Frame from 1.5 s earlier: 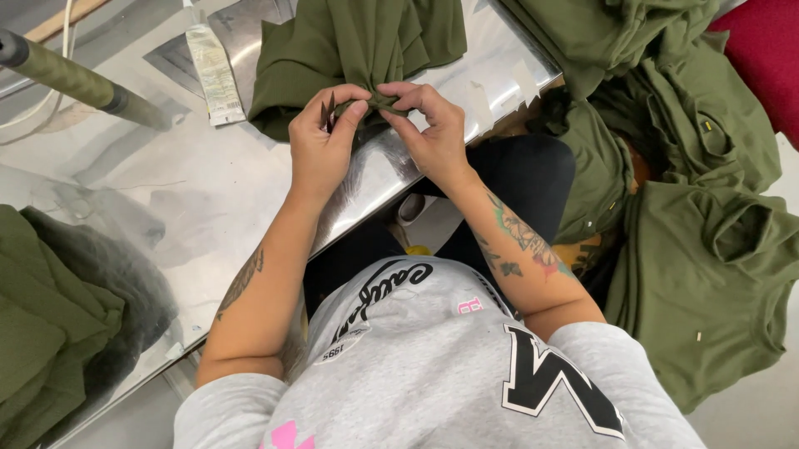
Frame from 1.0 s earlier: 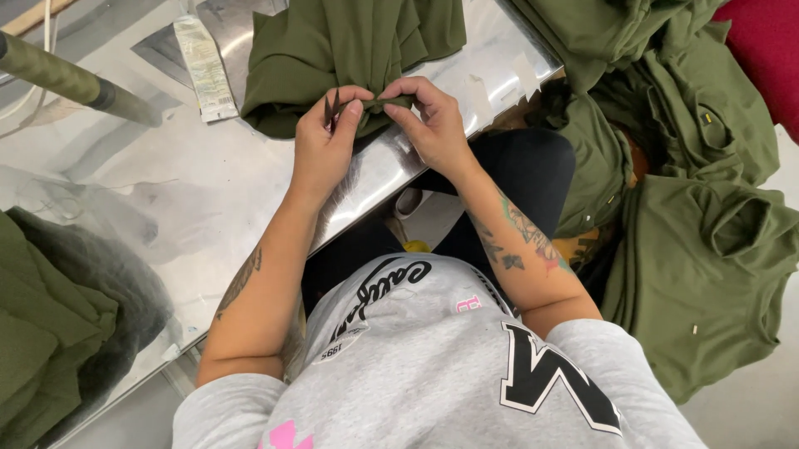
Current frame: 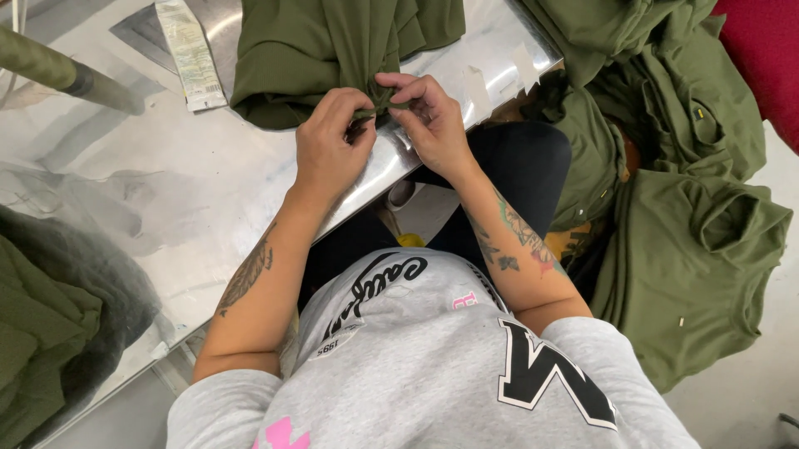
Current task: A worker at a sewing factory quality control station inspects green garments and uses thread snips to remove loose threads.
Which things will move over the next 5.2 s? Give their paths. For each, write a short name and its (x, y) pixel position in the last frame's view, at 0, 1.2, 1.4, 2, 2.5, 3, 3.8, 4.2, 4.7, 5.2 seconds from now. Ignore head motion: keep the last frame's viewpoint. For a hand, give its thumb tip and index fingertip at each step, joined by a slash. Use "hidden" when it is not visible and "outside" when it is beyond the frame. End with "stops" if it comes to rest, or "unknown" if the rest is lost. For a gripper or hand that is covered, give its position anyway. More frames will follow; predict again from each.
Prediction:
olive green shirt: (337, 47) (335, 49) (334, 49) (345, 38) (352, 29) (348, 30) (379, 4) (371, 3) (358, 12) (367, 13)
black thread snips: (362, 116) (367, 116) (367, 115) (379, 64) (383, 54) (378, 55) (397, 59) (390, 55) (378, 59) (362, 75)
left hand: (361, 119)/(368, 110) (370, 115)/(375, 108) (372, 111)/(377, 104) (404, 76)/(407, 70) (411, 66)/(413, 65) (409, 63)/(409, 67) (426, 66)/(428, 60) (419, 71)/(417, 65) (413, 62)/(407, 74) (404, 87)/(398, 79)
right hand: (395, 108)/(396, 104) (394, 108)/(389, 106) (393, 108)/(390, 101) (422, 88)/(420, 81) (416, 92)/(426, 82) (415, 93)/(427, 87) (419, 91)/(420, 75) (415, 92)/(424, 78) (407, 97)/(420, 91) (405, 100)/(415, 87)

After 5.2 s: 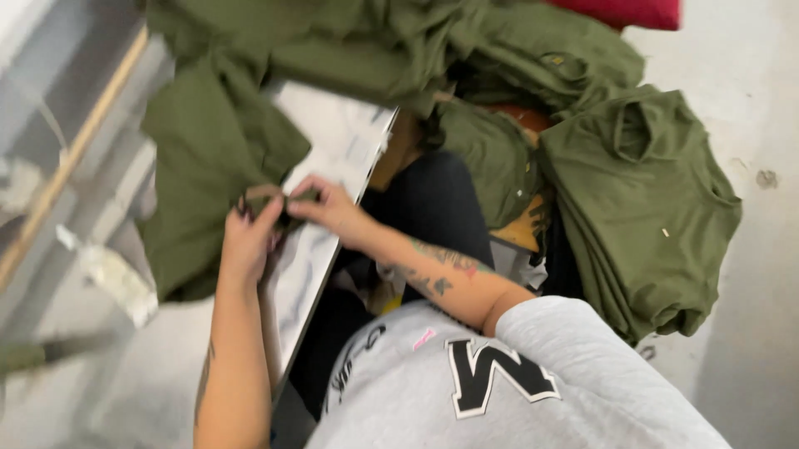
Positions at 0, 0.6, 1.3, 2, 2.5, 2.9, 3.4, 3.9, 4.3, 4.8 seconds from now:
left hand: (280, 197)/(275, 193) (275, 201)/(275, 194) (263, 192)/(263, 191) stops
right hand: (287, 206)/(291, 191) (289, 200)/(287, 186) (285, 203)/(286, 179) (283, 211)/(287, 199) (282, 214)/(286, 204) stops

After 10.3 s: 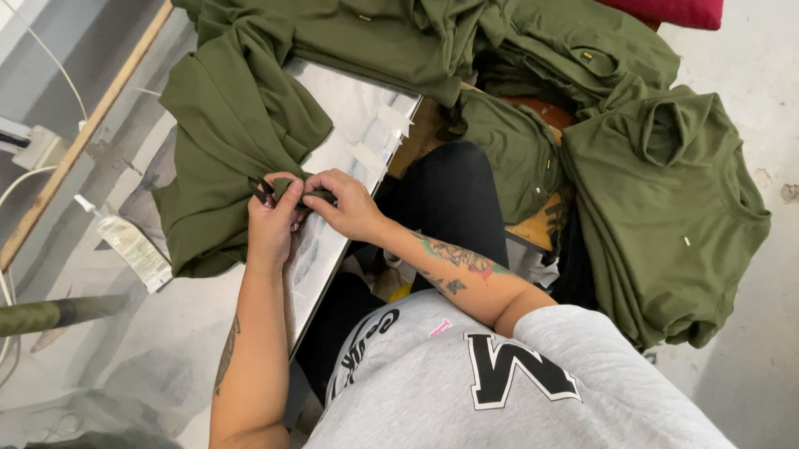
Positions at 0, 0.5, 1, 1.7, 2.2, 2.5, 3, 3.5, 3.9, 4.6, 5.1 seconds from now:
olive green shirt: (236, 151) (236, 150) (236, 150) (235, 150) (237, 145) (246, 135) (259, 130) stops

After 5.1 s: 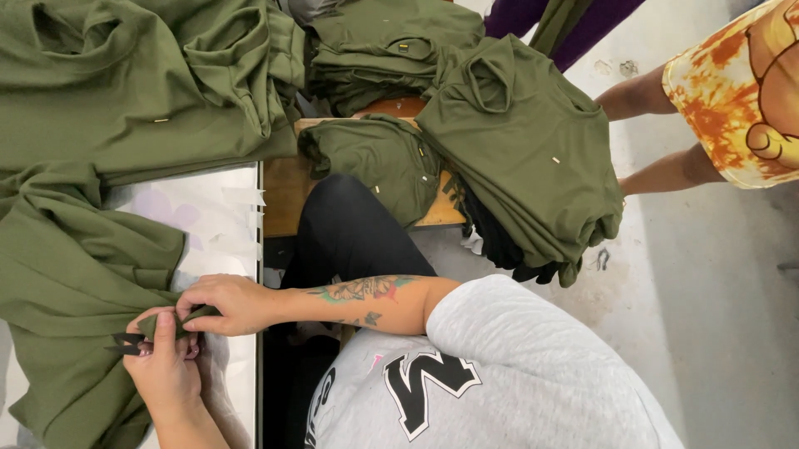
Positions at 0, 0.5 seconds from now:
olive green shirt: (82, 296) (67, 306)
black thread snips: (130, 344) (106, 353)
left hand: (164, 313)/(169, 318) (126, 320)/(94, 324)

